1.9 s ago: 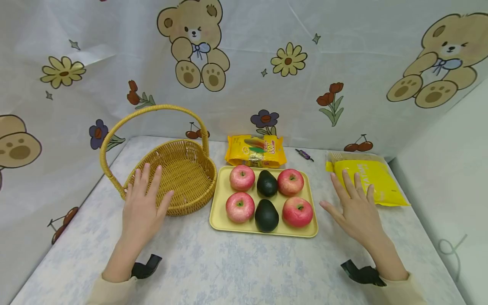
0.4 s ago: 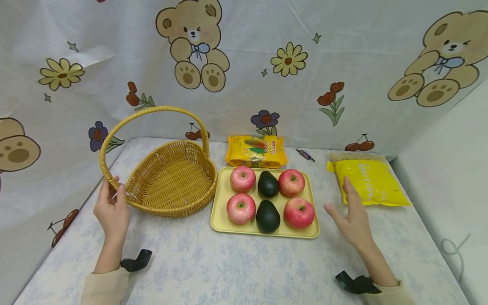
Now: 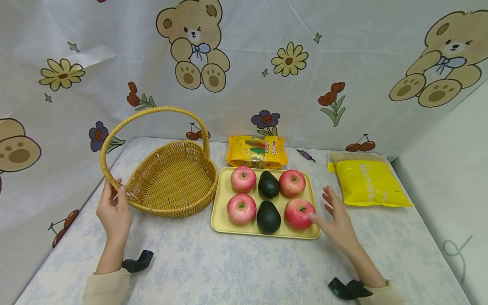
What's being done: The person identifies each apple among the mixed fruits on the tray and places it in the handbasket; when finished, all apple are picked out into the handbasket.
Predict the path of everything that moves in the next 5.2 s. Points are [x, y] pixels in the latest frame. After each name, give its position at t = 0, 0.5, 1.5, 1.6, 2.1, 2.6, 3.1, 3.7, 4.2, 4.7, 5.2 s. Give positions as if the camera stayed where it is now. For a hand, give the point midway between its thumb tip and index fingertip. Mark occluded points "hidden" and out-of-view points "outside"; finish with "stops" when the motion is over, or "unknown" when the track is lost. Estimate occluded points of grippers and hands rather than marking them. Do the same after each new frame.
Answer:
red apple: [300, 214] [300, 214] [300, 214] [300, 214] [300, 214] [307, 211] [285, 193] [210, 175] [179, 170] [169, 173] [169, 175]
right hand: [322, 199] [314, 204] [305, 211] [305, 212] [303, 213] [310, 209] [288, 191] [213, 173] [181, 168] [171, 172] [171, 174]

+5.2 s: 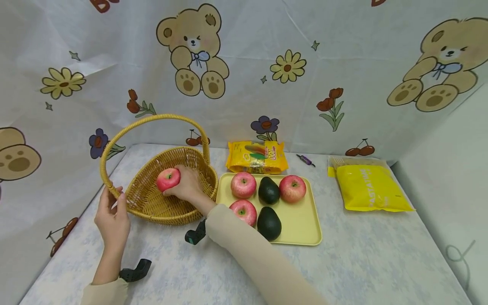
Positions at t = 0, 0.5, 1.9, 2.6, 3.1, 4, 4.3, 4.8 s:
right hand: [171, 180] [171, 183] [171, 181] [182, 191] [243, 194] [311, 169] [312, 170] [307, 175]

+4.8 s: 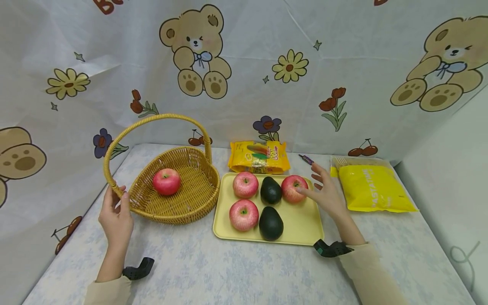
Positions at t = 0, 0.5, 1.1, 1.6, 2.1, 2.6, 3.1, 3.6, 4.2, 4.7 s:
red apple: [294, 189] [294, 189] [294, 189] [295, 188] [295, 188] [298, 186] [290, 173] [241, 163] [190, 172] [188, 173]
right hand: [309, 175] [306, 180] [300, 184] [299, 185] [299, 185] [302, 183] [294, 169] [243, 160] [192, 168] [190, 171]

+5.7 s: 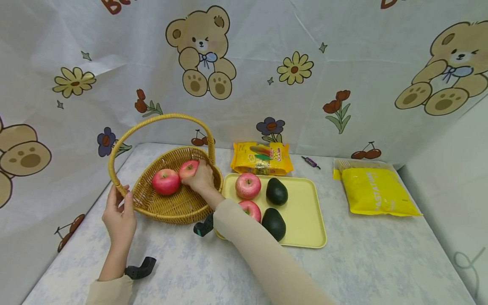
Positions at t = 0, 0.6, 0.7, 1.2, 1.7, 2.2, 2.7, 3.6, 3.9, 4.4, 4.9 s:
right hand: [192, 171] [193, 170] [193, 170] [192, 166] [192, 167] [232, 178] [260, 188] [253, 200] [251, 204] [247, 210] [246, 215]

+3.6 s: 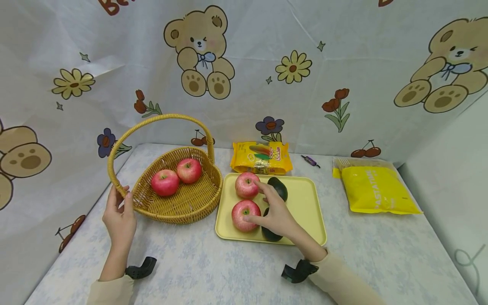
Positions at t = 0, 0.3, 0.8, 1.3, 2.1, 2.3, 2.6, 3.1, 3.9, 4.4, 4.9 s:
pinkish red apple: [246, 216] [246, 216] [246, 216] [246, 217] [247, 216] [247, 215] [245, 209] [241, 188] [198, 183] [178, 191] [172, 198]
right hand: [252, 200] [250, 204] [247, 210] [246, 214] [247, 214] [247, 213] [246, 207] [241, 187] [198, 179] [178, 188] [172, 197]

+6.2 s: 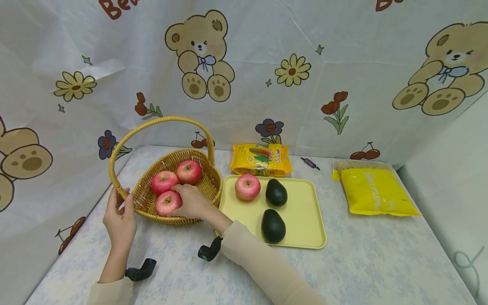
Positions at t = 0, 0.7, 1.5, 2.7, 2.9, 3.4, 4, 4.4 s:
right hand: [171, 202] [175, 197] [222, 181] [246, 176] [246, 178] [247, 180] [248, 184] [248, 185]

